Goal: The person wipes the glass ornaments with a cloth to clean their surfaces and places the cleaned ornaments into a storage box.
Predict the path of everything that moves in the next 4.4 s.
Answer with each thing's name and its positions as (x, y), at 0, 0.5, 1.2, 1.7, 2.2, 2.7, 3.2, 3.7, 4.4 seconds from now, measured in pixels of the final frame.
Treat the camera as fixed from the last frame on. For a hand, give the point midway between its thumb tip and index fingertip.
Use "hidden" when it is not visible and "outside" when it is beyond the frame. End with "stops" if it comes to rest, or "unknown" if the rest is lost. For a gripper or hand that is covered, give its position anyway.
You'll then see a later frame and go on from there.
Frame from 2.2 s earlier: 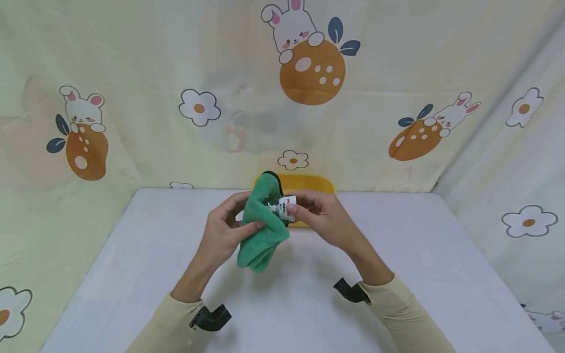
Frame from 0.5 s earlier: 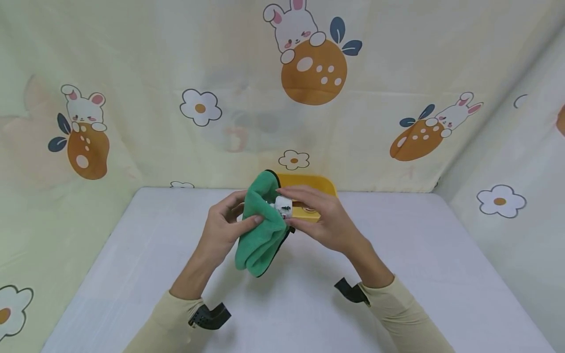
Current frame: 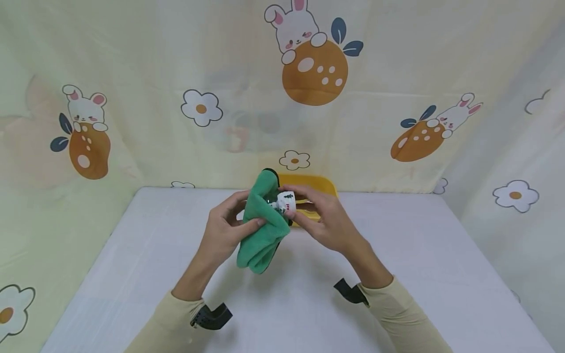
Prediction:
right hand: (295, 201) (295, 199) (292, 208) stops

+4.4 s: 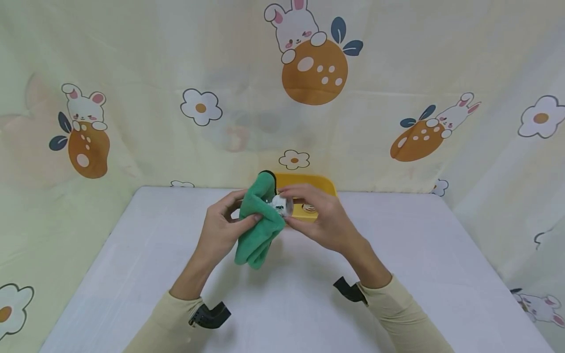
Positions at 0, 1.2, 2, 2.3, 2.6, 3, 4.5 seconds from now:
left hand: (269, 204) (271, 207) (272, 206) (273, 207) (275, 208) (273, 208) (262, 195)

